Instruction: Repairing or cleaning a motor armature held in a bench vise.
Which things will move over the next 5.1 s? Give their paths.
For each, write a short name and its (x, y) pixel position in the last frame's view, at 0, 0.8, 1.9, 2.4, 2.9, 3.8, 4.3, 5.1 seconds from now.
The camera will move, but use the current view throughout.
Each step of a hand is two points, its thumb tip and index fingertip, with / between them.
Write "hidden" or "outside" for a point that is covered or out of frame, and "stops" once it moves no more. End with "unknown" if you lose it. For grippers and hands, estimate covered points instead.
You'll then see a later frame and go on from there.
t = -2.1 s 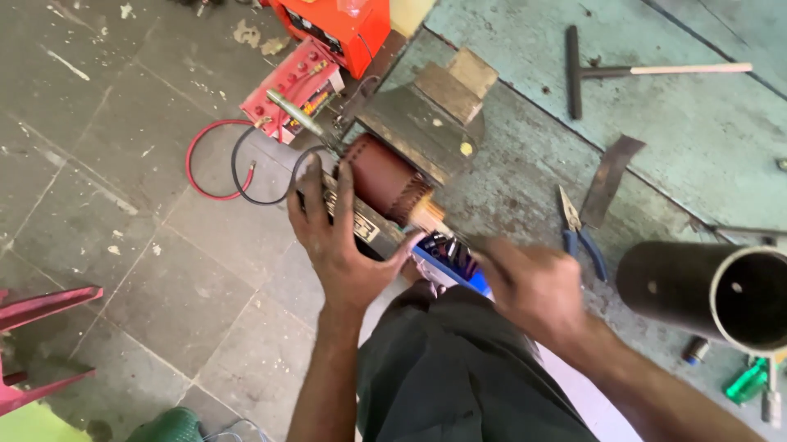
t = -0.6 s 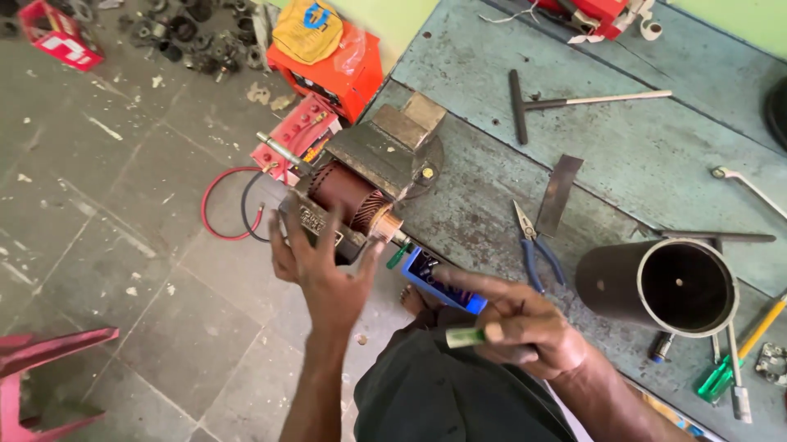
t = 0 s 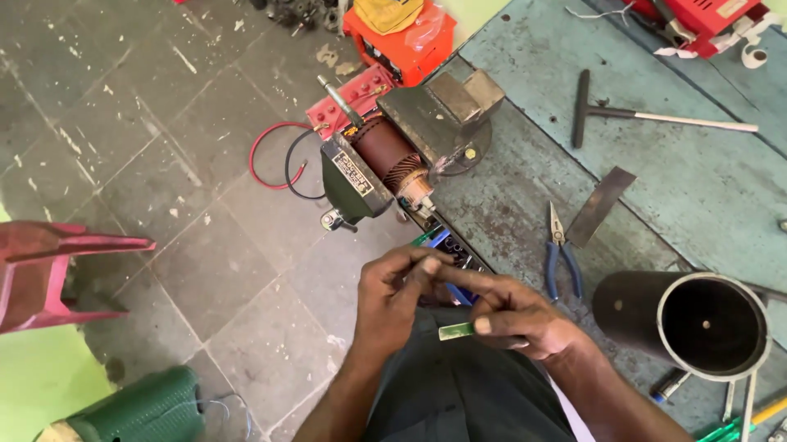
short green hacksaw blade: (461, 330) (438, 212) (429, 218) (427, 205) stops
left hand: (438, 265)/(447, 262) (371, 137)/(363, 131) (378, 138)/(359, 127) (381, 140)/(360, 123) (378, 133)/(364, 121) (376, 135)/(363, 123) (376, 137)/(361, 125) (367, 135)/(360, 127)
right hand: (482, 326)/(438, 272) (437, 218)/(436, 194) (439, 230)/(431, 218) (442, 223)/(432, 214) (431, 214)/(434, 214) (431, 214)/(430, 212) (431, 214)/(432, 216) (428, 213)/(428, 208)

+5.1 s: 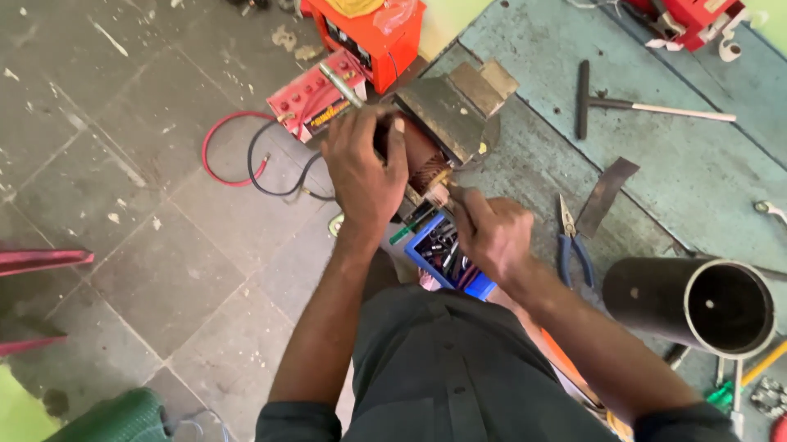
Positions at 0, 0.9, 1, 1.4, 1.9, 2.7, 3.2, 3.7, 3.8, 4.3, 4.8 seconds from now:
short green hacksaw blade: (456, 200) (461, 212) (464, 200) (462, 208) (463, 201) (467, 204) (476, 220) (472, 214) (472, 217) (474, 216) (468, 208)
left hand: (399, 126)/(390, 117) (405, 127)/(392, 117) (406, 130)/(393, 118) (406, 129)/(396, 118) (407, 133)/(396, 121) (410, 133)/(397, 119) stops
right hand: (460, 208)/(463, 203) (465, 216)/(469, 214) (465, 213)/(470, 210) (465, 214)/(470, 211) (469, 219)/(471, 221) (470, 205)/(472, 197) (472, 218)/(481, 220) (464, 219)/(482, 226) (464, 219)/(480, 223) (467, 216)/(484, 218) (469, 215)/(481, 216)

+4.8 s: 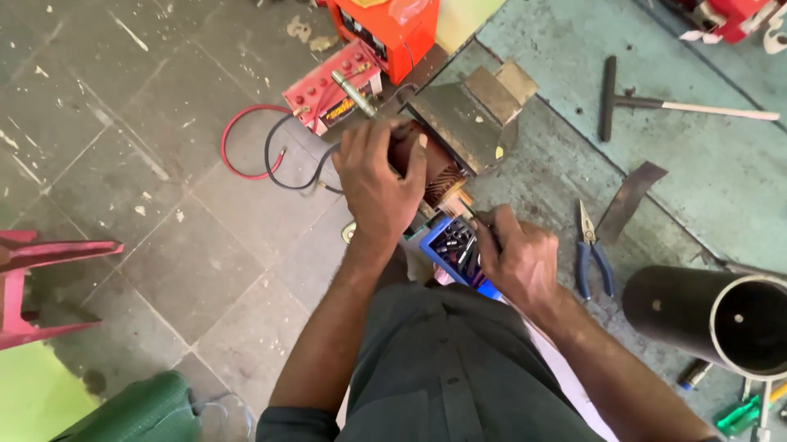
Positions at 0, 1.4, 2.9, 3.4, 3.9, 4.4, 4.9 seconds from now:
short green hacksaw blade: (478, 219) (485, 231) (474, 229) (482, 232) (497, 235) (481, 230) (469, 216)
right hand: (478, 225)/(491, 227) (479, 232)/(491, 232) (475, 232)/(486, 234) (477, 237)/(488, 235) (494, 233)/(496, 212) (478, 233)/(478, 210) (476, 223)/(481, 229)

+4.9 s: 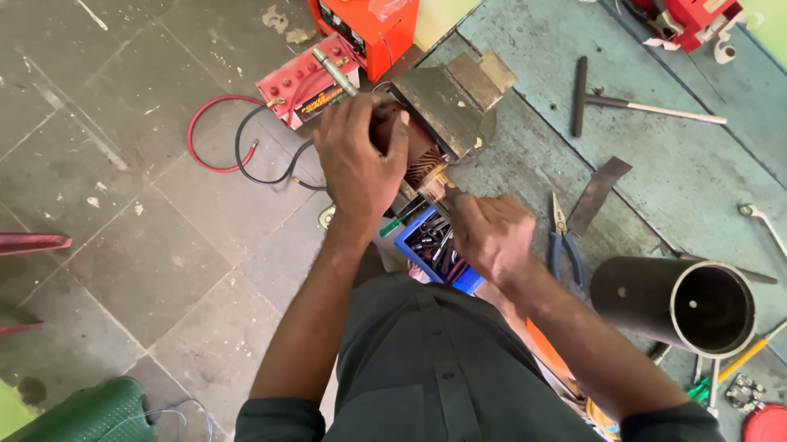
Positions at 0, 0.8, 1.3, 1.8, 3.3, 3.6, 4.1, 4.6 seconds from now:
short green hacksaw blade: (453, 198) (457, 200) (460, 210) (495, 201) (468, 213) (466, 215) (470, 211) (473, 215)
right hand: (459, 204)/(464, 210) (459, 208)/(462, 202) (460, 209)/(468, 206) (487, 216)/(490, 202) (466, 211)/(473, 213) (463, 211)/(472, 217) (466, 209)/(482, 206) (474, 213)/(485, 219)

